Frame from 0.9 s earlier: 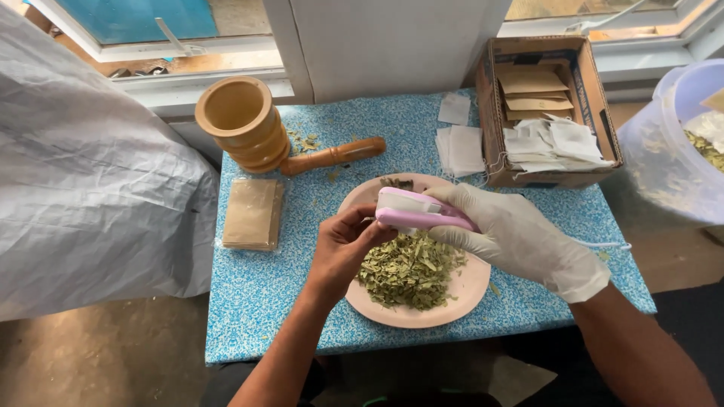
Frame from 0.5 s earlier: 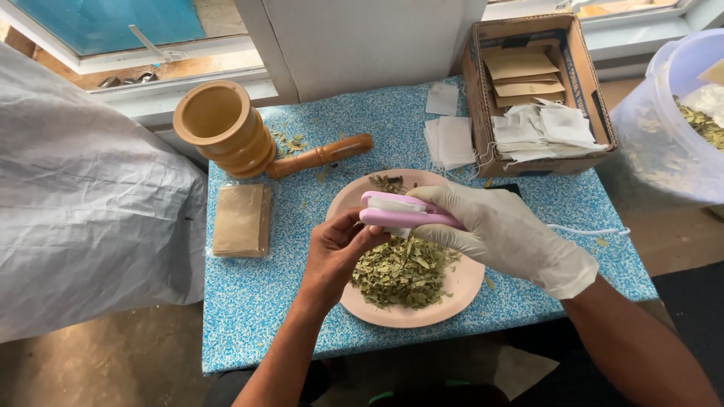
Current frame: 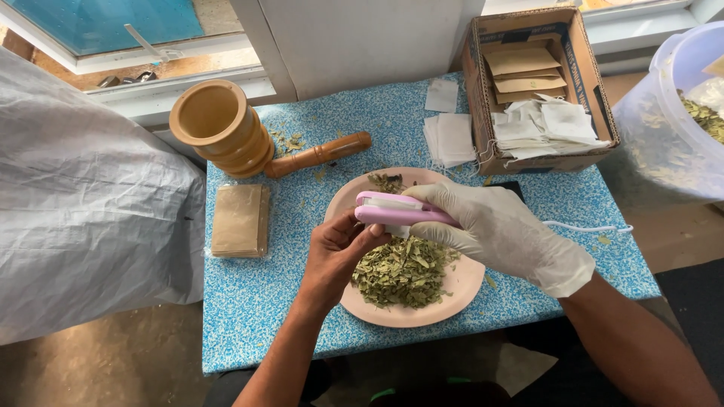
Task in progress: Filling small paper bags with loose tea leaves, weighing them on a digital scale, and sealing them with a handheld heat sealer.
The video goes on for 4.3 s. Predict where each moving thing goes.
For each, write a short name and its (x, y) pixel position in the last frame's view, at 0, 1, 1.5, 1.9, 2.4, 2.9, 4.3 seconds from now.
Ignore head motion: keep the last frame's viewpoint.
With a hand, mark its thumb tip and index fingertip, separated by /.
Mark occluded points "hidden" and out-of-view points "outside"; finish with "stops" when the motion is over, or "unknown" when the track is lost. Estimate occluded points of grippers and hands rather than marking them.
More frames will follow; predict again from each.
left hand: (380, 232)/(386, 210) (387, 237)/(388, 205) (380, 232)/(380, 200) (380, 232)/(379, 205) (380, 227)/(378, 200) (383, 228)/(383, 206) (372, 217)/(377, 208)
right hand: (419, 230)/(403, 197) (410, 231)/(397, 204) (408, 233)/(392, 205) (403, 233)/(387, 205) (405, 232)/(392, 205) (408, 226)/(399, 192) (404, 222)/(401, 187)

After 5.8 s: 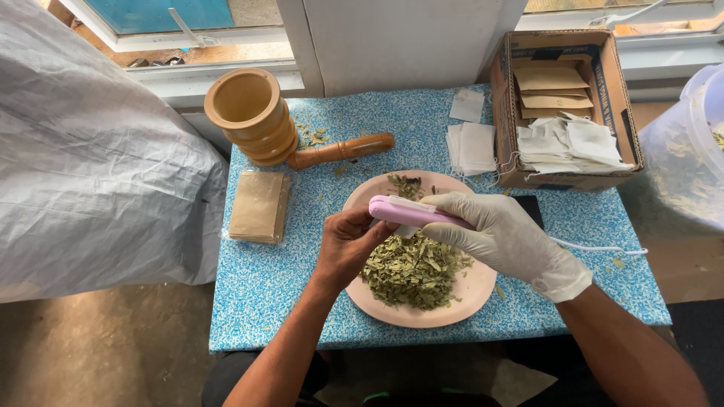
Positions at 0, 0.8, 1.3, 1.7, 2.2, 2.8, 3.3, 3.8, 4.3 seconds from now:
pink handheld heat sealer: (416, 214) (417, 208) (417, 207) (416, 207) (416, 207) (418, 208) (427, 195) (440, 190) (436, 181)
small white tea bag: (405, 226) (406, 222) (406, 222) (405, 223) (405, 223) (406, 224) (415, 209) (426, 203) (423, 195)
left hand: (399, 224)/(400, 212) (402, 224)/(404, 208) (403, 223)/(404, 208) (403, 223)/(405, 210) (401, 224)/(402, 210) (402, 224)/(404, 210) (411, 212)/(413, 198) (420, 205)/(424, 195) (420, 197)/(422, 186)
right hand: (420, 232)/(412, 205) (426, 226)/(424, 194) (426, 226)/(424, 194) (424, 227)/(424, 195) (423, 226)/(423, 195) (421, 227)/(418, 194) (424, 213)/(420, 185) (438, 201)/(431, 183) (438, 199)/(430, 180)

